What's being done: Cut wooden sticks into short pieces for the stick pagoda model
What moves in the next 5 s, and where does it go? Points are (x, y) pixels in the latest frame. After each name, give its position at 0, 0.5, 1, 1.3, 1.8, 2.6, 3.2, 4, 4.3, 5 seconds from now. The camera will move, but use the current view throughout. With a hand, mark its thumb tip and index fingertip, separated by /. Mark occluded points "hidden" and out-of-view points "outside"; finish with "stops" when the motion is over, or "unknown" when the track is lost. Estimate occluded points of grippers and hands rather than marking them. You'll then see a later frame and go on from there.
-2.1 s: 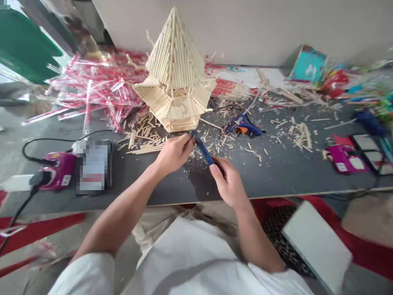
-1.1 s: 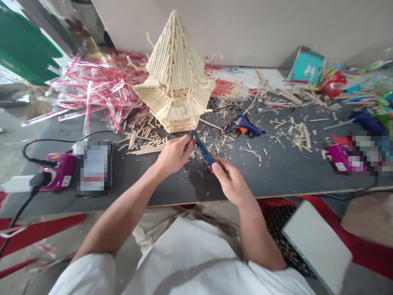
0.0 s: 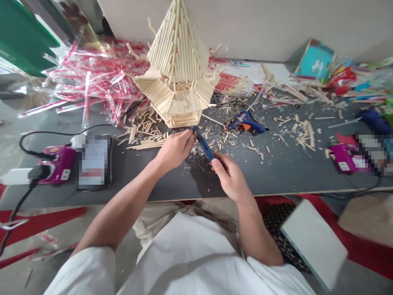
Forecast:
blue-handled cutter: (208, 151) (207, 150) (207, 150) (208, 151) (206, 149) (217, 155) (216, 166) stops
tiny wooden stick piece: hidden hidden hidden hidden hidden (192, 131) (207, 134) (202, 136) stops
left hand: (194, 137)/(188, 146) (194, 137)/(188, 147) (194, 137)/(192, 144) (197, 135)/(193, 143) (196, 133)/(193, 141) (191, 125)/(192, 138) (205, 137)/(205, 152) (204, 136)/(201, 151) (202, 136)/(200, 151) (202, 141)/(200, 144)
right hand: (213, 159)/(208, 155) (212, 156)/(208, 164) (212, 155)/(211, 168) (214, 156)/(207, 168) (212, 157)/(207, 169) (214, 162)/(226, 158) (214, 137)/(208, 128) (203, 138)/(201, 139) stops

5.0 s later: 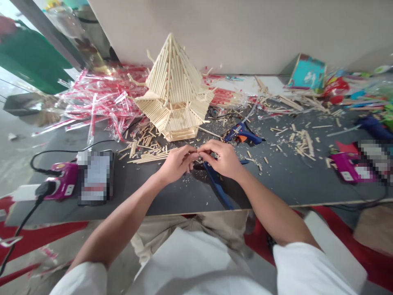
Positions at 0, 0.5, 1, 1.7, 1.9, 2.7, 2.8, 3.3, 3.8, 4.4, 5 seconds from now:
blue hot glue gun with orange trigger: (243, 133) (243, 133) (246, 118) (266, 28) (260, 33) (254, 35) (254, 34) (258, 43) (238, 97) hidden hidden
tiny wooden stick piece: (198, 152) hidden hidden hidden hidden hidden hidden hidden hidden (189, 109) (214, 62)
left hand: (198, 156)/(197, 157) (212, 158)/(210, 163) (190, 135)/(180, 147) unknown
right hand: (201, 153)/(197, 154) (241, 136)/(249, 125) (243, 129)/(250, 122) (259, 54)/(265, 38) (254, 58)/(261, 40) (254, 61)/(261, 33) (254, 59)/(261, 32) (257, 67)/(263, 51) (230, 109)/(247, 100) (191, 117)/(191, 108) (211, 69)/(214, 62)

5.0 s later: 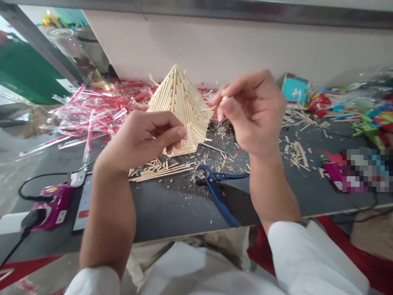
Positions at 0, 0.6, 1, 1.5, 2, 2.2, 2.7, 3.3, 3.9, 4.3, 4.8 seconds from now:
tiny wooden stick piece: (224, 99) (219, 79) (212, 91) stops
left hand: (186, 132)/(180, 142) (154, 118)/(153, 123) (158, 116)/(159, 104) (156, 115)/(161, 105) (159, 118)/(161, 105) (159, 119)/(160, 106) (160, 121)/(161, 105) stops
right hand: (222, 107)/(223, 98) (216, 76)/(222, 77) (212, 87)/(215, 86) (212, 90)/(214, 90) (214, 88)/(215, 88) (213, 89)/(214, 88) (208, 93)/(210, 93) (219, 81)/(215, 83) (208, 90)/(206, 88) (210, 84)/(210, 87) (207, 97)/(210, 96)

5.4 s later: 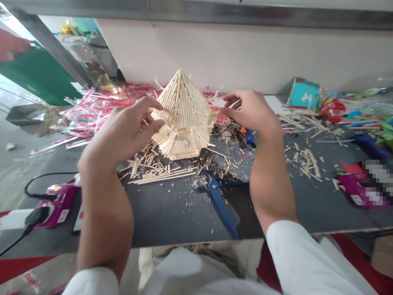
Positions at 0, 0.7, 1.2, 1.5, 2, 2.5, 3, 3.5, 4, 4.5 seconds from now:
left hand: (162, 124)/(162, 111) (160, 124)/(160, 122) (162, 125)/(161, 125) (164, 126)/(162, 125) (164, 126)/(163, 125) (163, 127)/(163, 125) (161, 127)/(160, 125) (157, 128)/(158, 125) (144, 128)/(145, 123) (134, 129)/(136, 123)
right hand: (222, 112)/(222, 103) (214, 108)/(216, 101) (211, 94)/(216, 98) (208, 98)/(213, 100) (206, 92)/(208, 103) (210, 101)/(210, 104) (223, 95)/(227, 95) (268, 64)/(261, 65) (278, 78)/(289, 71) (272, 90)/(278, 89)

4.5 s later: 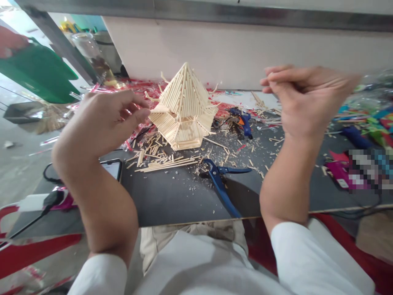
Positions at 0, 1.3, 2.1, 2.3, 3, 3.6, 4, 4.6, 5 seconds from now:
blue-handled cutter: (220, 180) (220, 180) (220, 180) (220, 180) (217, 177) (209, 172) (210, 173) (210, 175) (217, 174)
long wooden stick: (216, 143) (220, 140) (211, 156) (206, 154) (206, 151) (209, 154) (211, 154) (211, 154) (221, 156)
left hand: (148, 113)/(147, 109) (189, 165)/(192, 166) (197, 166)/(198, 169) (196, 164)/(195, 169) (194, 162)/(195, 166) (196, 165)/(192, 173) (196, 165)/(192, 173) (195, 166)/(194, 174) (198, 170)/(201, 174)
right hand: (264, 78)/(268, 77) (220, 146)/(224, 150) (203, 163)/(202, 162) (213, 162)/(212, 162) (224, 186)/(227, 192) (215, 180)/(214, 187) (214, 180)/(215, 187) (211, 180)/(218, 193) (220, 182)/(225, 192)

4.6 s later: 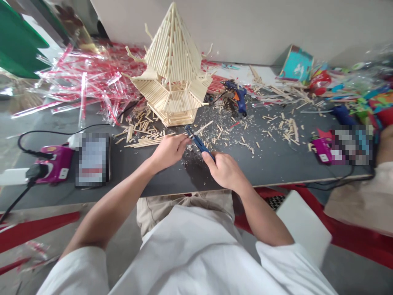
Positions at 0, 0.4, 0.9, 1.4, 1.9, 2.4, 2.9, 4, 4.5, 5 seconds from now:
blue-handled cutter: (201, 147) (208, 146) (231, 151) (234, 156) (234, 156) (234, 156) (234, 156) (234, 156) (233, 153) (217, 152)
long wooden stick: (203, 128) (213, 129) hidden hidden hidden hidden hidden hidden hidden hidden
short wooden stick piece: hidden (193, 140) (184, 133) (187, 138) outside outside outside (201, 162) (197, 145) (195, 141)
left hand: (187, 140)/(186, 148) (190, 143)/(193, 149) (188, 133)/(192, 137) (189, 140)/(191, 150) (197, 144)/(196, 150) (199, 150)/(197, 155) (200, 151)/(198, 156) (203, 163)/(200, 168) (197, 146)/(195, 152) (196, 141)/(195, 150)
right hand: (202, 152)/(210, 166) (212, 155)/(217, 166) (227, 156)/(244, 146) (186, 141)/(189, 141) outside outside outside (204, 163)/(202, 163) (231, 161)/(240, 146) (216, 160)/(213, 165)

